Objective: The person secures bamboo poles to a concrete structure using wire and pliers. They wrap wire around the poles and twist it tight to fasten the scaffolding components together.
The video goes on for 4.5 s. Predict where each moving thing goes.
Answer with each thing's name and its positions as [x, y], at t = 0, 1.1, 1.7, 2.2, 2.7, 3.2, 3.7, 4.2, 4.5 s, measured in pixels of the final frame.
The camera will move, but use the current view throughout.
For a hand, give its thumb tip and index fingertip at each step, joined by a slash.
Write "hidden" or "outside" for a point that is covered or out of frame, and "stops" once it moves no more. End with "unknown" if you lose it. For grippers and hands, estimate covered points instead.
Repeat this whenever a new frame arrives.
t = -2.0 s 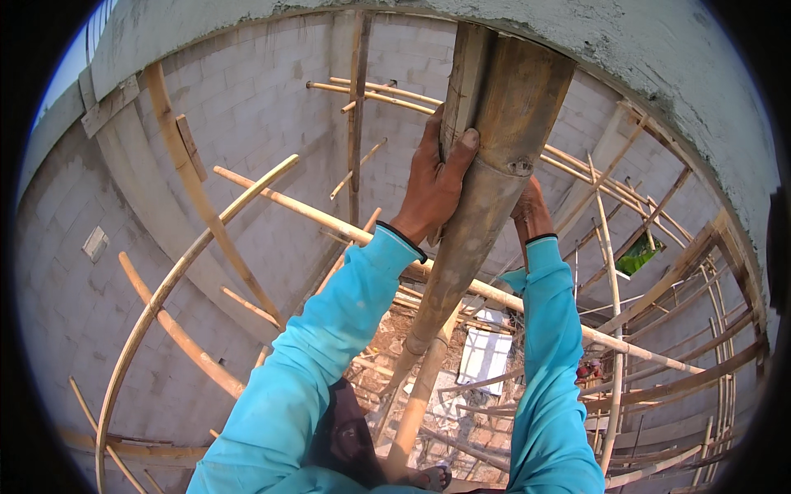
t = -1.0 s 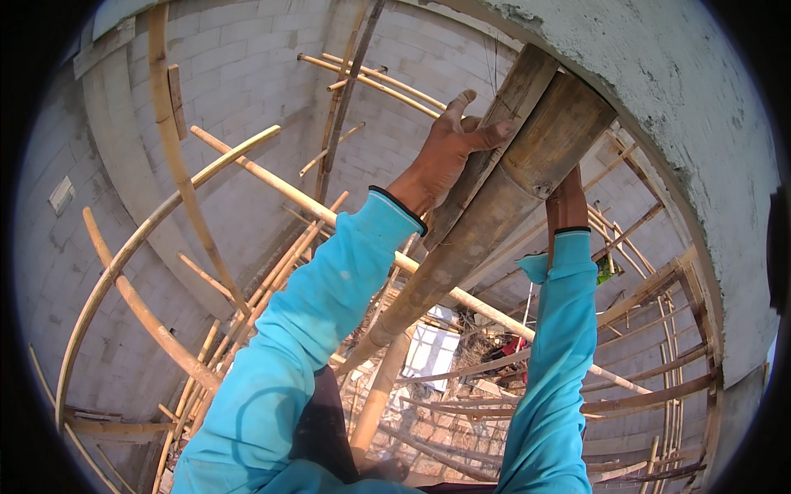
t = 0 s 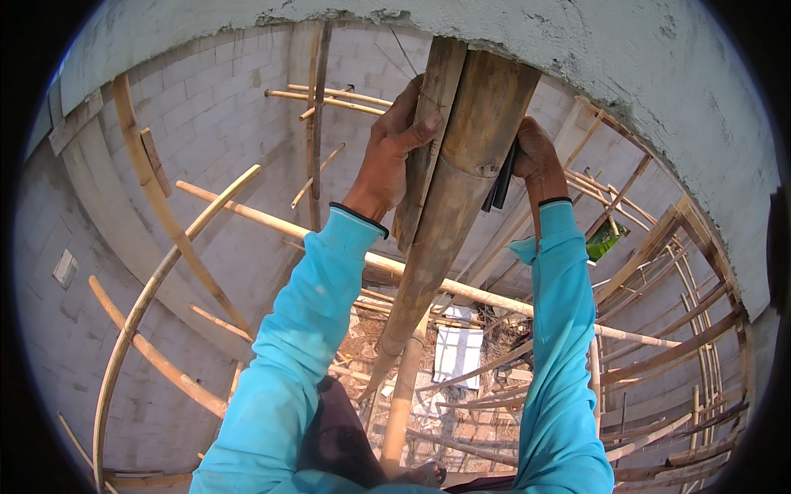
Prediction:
black-handled pincer pliers: [504, 167] [498, 134] [514, 165] [541, 184] [558, 163] [549, 149] [542, 146] [516, 152] [531, 152]
thin steel tie wire: [426, 96] [391, 87] [408, 83] [432, 96] [431, 97] [422, 86] [415, 95] [417, 84] [427, 106]
left hand: [444, 118]/[428, 79] [440, 116]/[394, 70] [434, 119]/[406, 80] [431, 120]/[425, 85] [433, 107]/[428, 87] [420, 86]/[417, 76] [413, 83]/[370, 63] [416, 79]/[365, 77] [413, 82]/[404, 65]
right hand: [495, 114]/[487, 112] [489, 95]/[481, 96] [505, 129]/[497, 130] [517, 164]/[528, 171] [536, 153]/[554, 153] [528, 139]/[543, 142] [513, 127]/[527, 135] [493, 127]/[509, 133] [506, 130]/[518, 136]

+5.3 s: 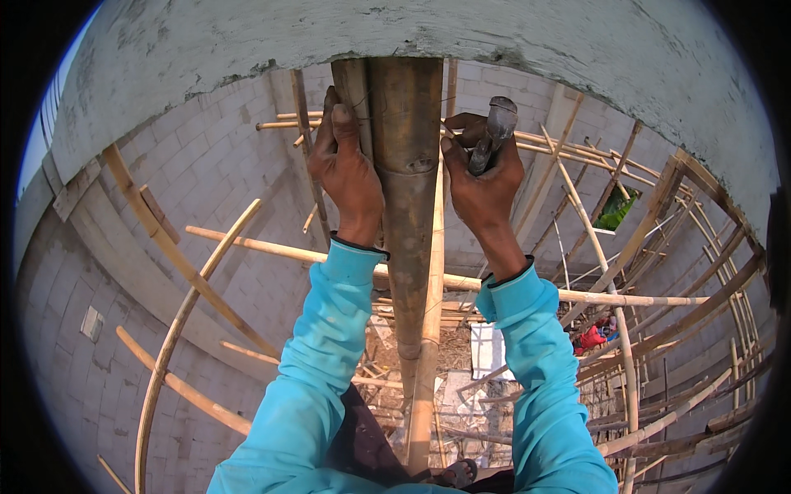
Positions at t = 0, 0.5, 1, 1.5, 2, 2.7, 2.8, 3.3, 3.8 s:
black-handled pincer pliers: [486, 148] [472, 172] [451, 172] [476, 116] [492, 117] [497, 127] [497, 130] [481, 124] [475, 125]
thin steel tie wire: [377, 109] [401, 111] [399, 110] [398, 112] [409, 110] [411, 107] [408, 106] [408, 111] [411, 115]
left hand: [342, 106]/[338, 91] [397, 122]/[388, 98] [413, 126]/[402, 101] [369, 111]/[331, 86] [376, 92]/[370, 76] [397, 64]/[405, 63] [395, 62]/[401, 59] [400, 112]/[348, 92] [431, 139]/[429, 118]
right hand: [450, 144]/[465, 123] [433, 162]/[460, 132] [443, 153]/[416, 113] [435, 120]/[460, 87] [442, 117]/[470, 93] [450, 116]/[474, 110] [448, 115]/[475, 103] [435, 121]/[467, 98] [439, 120]/[463, 100]

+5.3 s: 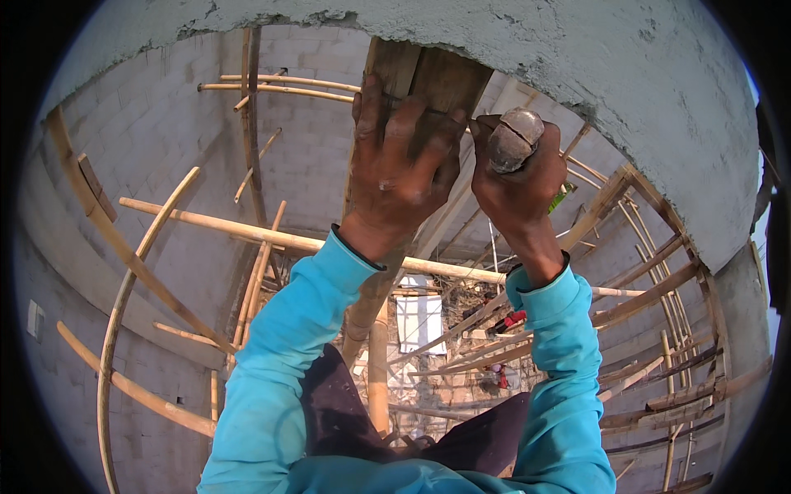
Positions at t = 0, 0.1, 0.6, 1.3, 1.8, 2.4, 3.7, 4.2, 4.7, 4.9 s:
black-handled pincer pliers: [504, 154] [518, 151] [519, 139] [524, 144] [495, 172] [540, 304] [539, 192] [559, 173] [553, 176] [550, 180]
thin steel tie wire: [440, 115] [435, 113] [440, 105] [440, 105] [439, 107] [464, 113] [458, 107] stops
left hand: [451, 147]/[461, 116] [442, 146]/[459, 116] [451, 143]/[461, 109] [452, 126]/[448, 107] [455, 121]/[448, 109] [457, 130]/[454, 92] [450, 129]/[428, 91] [452, 129]/[430, 91] [457, 128]/[434, 90] [456, 128]/[454, 95]
right hand: [470, 146]/[502, 124] [477, 121]/[503, 124] [479, 122]/[512, 112] [483, 120]/[510, 119] [464, 141]/[484, 149] [543, 326]/[530, 258] [552, 209]/[551, 143] [579, 219]/[555, 128] [563, 199]/[545, 130] [561, 200]/[542, 135]

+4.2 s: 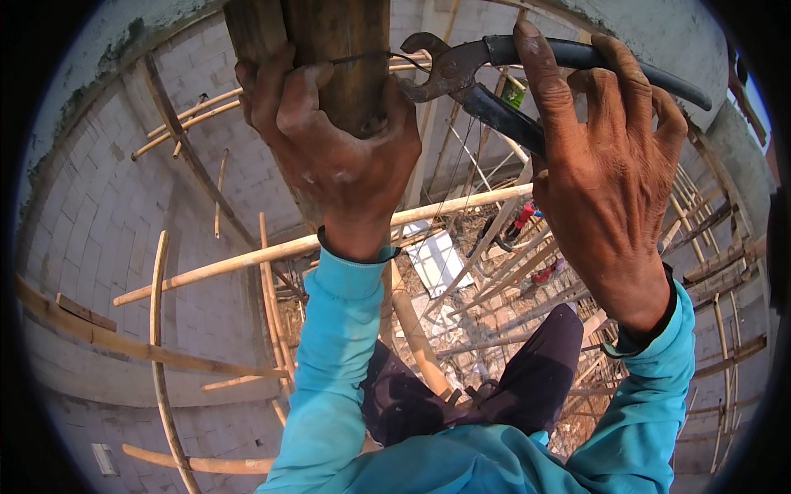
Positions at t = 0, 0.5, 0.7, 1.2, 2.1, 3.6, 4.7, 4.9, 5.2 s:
black-handled pincer pliers: [531, 89] [525, 96] [525, 102] [524, 104] [508, 119] [476, 106] [477, 85] [480, 82] [498, 81]
thin steel tie wire: [373, 54] [370, 58] [375, 61] [373, 58] [369, 58] [352, 70] [346, 71] [348, 71] [353, 71]
left hand: [379, 85]/[323, 58] [384, 82]/[329, 53] [383, 83]/[358, 48] [374, 87]/[379, 51] [380, 85]/[331, 56] [326, 97]/[281, 66] [369, 114]/[244, 97] [370, 110]/[244, 91] [371, 114]/[245, 85]
right hand: [571, 134]/[508, 37] [545, 118]/[494, 44] [544, 121]/[494, 51] [544, 124]/[493, 56] [471, 138]/[511, 141] [473, 120]/[474, 121] [518, 107]/[524, 74] [520, 98]/[513, 67] [551, 97]/[525, 58]

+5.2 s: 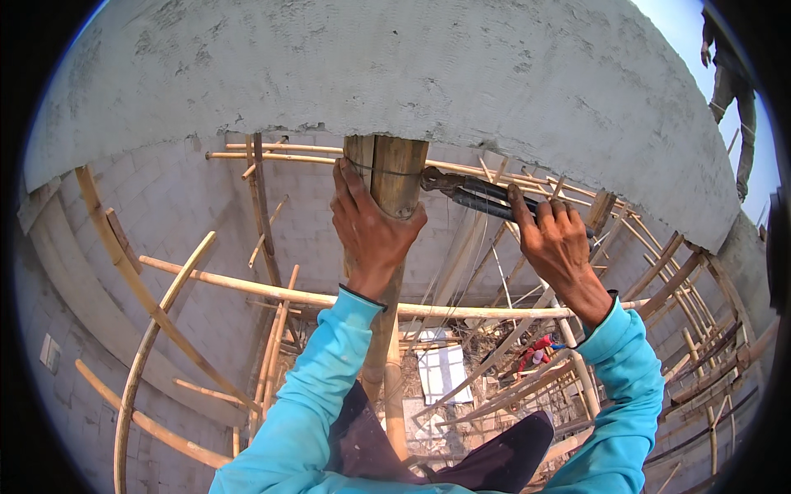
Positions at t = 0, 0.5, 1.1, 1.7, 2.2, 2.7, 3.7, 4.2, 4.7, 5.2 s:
black-handled pincer pliers: [497, 201] [504, 196] [504, 208] [488, 207] [491, 219] [472, 244] [510, 205] [501, 211] [494, 209] [486, 217]
left hand: [412, 207]/[344, 161] [412, 205]/[345, 160] [413, 204]/[344, 159] [415, 202]/[349, 158] [410, 204]/[342, 160] [411, 205]/[341, 159] [409, 208]/[341, 161] [410, 196]/[333, 163] [414, 192]/[331, 161] [406, 188]/[331, 161]
right hand: [535, 217]/[516, 186] [530, 220]/[509, 176] [532, 226]/[512, 189] [489, 216]/[509, 212] [482, 230]/[505, 248] [453, 253]/[479, 283] [542, 234]/[532, 214] [537, 241]/[531, 225] [532, 244]/[534, 232] [519, 261]/[520, 230]

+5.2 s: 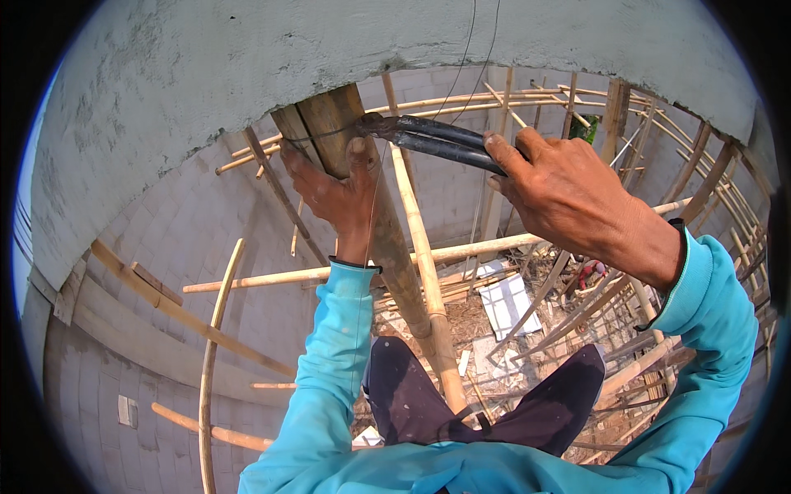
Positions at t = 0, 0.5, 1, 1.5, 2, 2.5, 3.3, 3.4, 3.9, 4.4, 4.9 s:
black-handled pincer pliers: [455, 143] [469, 154] [467, 134] [463, 150] [464, 174] [463, 155] [465, 133] [461, 141] [473, 169] [462, 156] [456, 177]
thin steel tie wire: [349, 126] [346, 129] [347, 130] [348, 128] [355, 128] [361, 128] [362, 126] [358, 129] [392, 135] [364, 128] [361, 126]
left hand: [364, 141]/[284, 144] [359, 141]/[284, 143] [353, 142]/[284, 144] [352, 139]/[281, 140] [345, 140]/[280, 141] [347, 139]/[276, 141] [345, 138]/[276, 144] [343, 140]/[274, 145] [344, 137]/[273, 138] [340, 143]/[276, 146] [336, 143]/[274, 148]
right hand: [510, 184]/[501, 147] [492, 161]/[506, 186] [527, 156]/[503, 113] [492, 185]/[510, 162] [489, 160]/[491, 208] [512, 194]/[495, 146] [522, 152]/[499, 112] [503, 169]/[498, 126] [478, 199]/[497, 209] [514, 186]/[504, 152] [478, 193]/[497, 218]

